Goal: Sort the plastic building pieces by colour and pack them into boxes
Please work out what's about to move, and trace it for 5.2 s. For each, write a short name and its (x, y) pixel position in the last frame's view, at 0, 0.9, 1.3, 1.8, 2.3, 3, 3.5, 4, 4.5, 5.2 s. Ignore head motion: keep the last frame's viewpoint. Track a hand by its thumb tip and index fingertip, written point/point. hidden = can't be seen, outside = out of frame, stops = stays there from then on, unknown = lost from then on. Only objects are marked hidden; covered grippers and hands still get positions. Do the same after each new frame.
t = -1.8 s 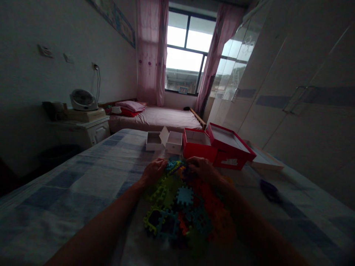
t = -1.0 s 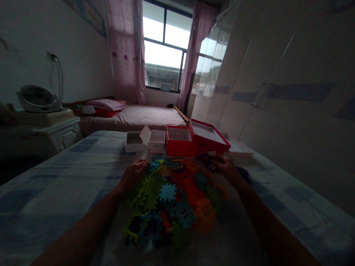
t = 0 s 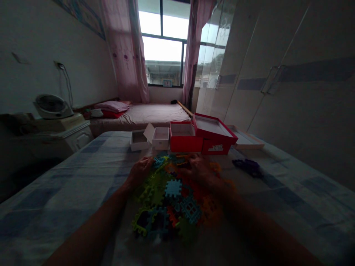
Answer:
purple square piece: hidden hidden hidden hidden hidden hidden hidden hidden (169, 166) (180, 166)
left hand: (153, 159)/(156, 164) (153, 160)/(156, 163) (153, 159)/(156, 163) (153, 159)/(157, 164) (153, 159)/(157, 164) (161, 162)/(165, 158) (179, 178)/(178, 172) (174, 175)/(173, 176) (168, 159)/(166, 162) (172, 159)/(170, 160)
right hand: (182, 168)/(186, 163) (238, 153)/(236, 157) (195, 162)/(194, 166) (189, 164)/(184, 164) (186, 169)/(182, 166) (188, 169)/(182, 167) (188, 174)/(182, 168) (188, 164)/(186, 160) (192, 154)/(191, 156) (184, 161)/(178, 159)

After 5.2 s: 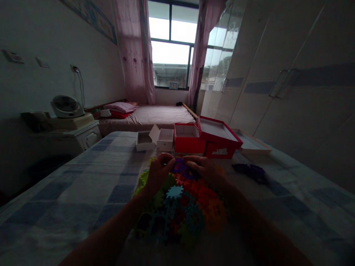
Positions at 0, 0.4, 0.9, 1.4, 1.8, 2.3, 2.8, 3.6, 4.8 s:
purple square piece: (182, 168) (223, 165) (235, 164) (235, 164) (235, 164) hidden hidden hidden hidden
purple toothed tile: hidden hidden hidden hidden (173, 198) (171, 199) (173, 201) (171, 206) (167, 198)
teal window piece: (194, 218) (194, 218) (194, 218) (194, 215) (195, 213) hidden hidden hidden (202, 240)
left hand: (175, 161)/(172, 162) (165, 153)/(169, 155) (141, 152)/(145, 153) (139, 158)/(144, 162) (142, 158)/(146, 162) (143, 158)/(147, 163) stops
right hand: (186, 163)/(180, 161) (225, 160)/(220, 159) (222, 176)/(217, 168) (168, 222)/(158, 198) (188, 175)/(181, 169) (171, 228)/(166, 191) (170, 216)/(170, 197) (177, 223)/(172, 209) (176, 194)/(172, 182)

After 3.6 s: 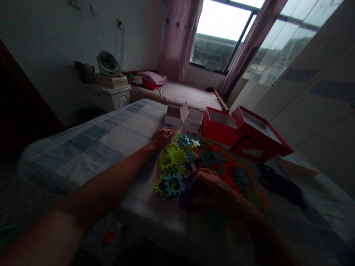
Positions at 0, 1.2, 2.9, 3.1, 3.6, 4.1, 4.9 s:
purple toothed tile: (192, 183) (192, 174) (287, 181) (287, 182) (288, 185) (288, 185) hidden
dark purple gear piece: hidden hidden (208, 183) (208, 183) (208, 176) (209, 177) (205, 171)
right hand: (196, 199)/(193, 186) (202, 175)/(200, 163) (287, 168)/(291, 166) (249, 171)/(244, 170) (211, 180)/(211, 176) (216, 171)/(215, 172) (219, 174)/(213, 174)

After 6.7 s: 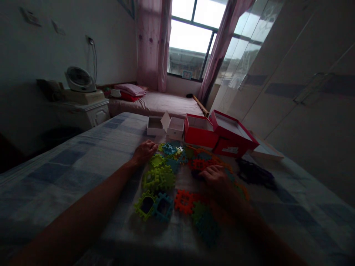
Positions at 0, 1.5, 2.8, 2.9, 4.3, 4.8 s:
lime green arch frame piece: (146, 205) (146, 205) (164, 183) (175, 175) hidden hidden
right hand: (203, 180)/(199, 180) (190, 171)/(190, 157) (171, 187)/(167, 186) (182, 176)/(180, 176) (161, 213)/(156, 193) (156, 217)/(158, 197)

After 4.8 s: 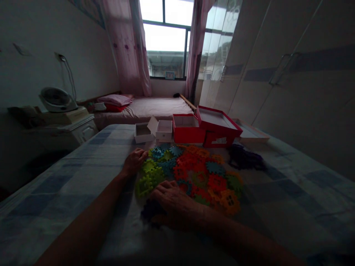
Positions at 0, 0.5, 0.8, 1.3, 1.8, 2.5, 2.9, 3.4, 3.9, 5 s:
small stack of purple pieces: (151, 211) (153, 212) (152, 213) (224, 148) (233, 153) stops
orange window piece: (230, 201) (230, 201) (230, 201) (230, 201) (230, 201) (214, 192) (208, 189) (202, 187) (196, 184) hidden
left hand: (147, 151)/(148, 157) (147, 152)/(148, 158) (147, 152)/(148, 156) (147, 153)/(148, 156) (152, 148)/(154, 148) (212, 203)/(211, 203) (227, 210)/(235, 197) (213, 193)/(215, 186) (242, 232)/(237, 230) (244, 237)/(236, 241)
right hand: (153, 224)/(152, 204) (154, 221)/(153, 207) (153, 226)/(150, 207) (222, 151)/(220, 143) (238, 174)/(237, 167) (229, 189)/(225, 178) (234, 186)/(228, 175) (231, 188)/(226, 178) (223, 169)/(220, 161) (195, 187)/(191, 183)

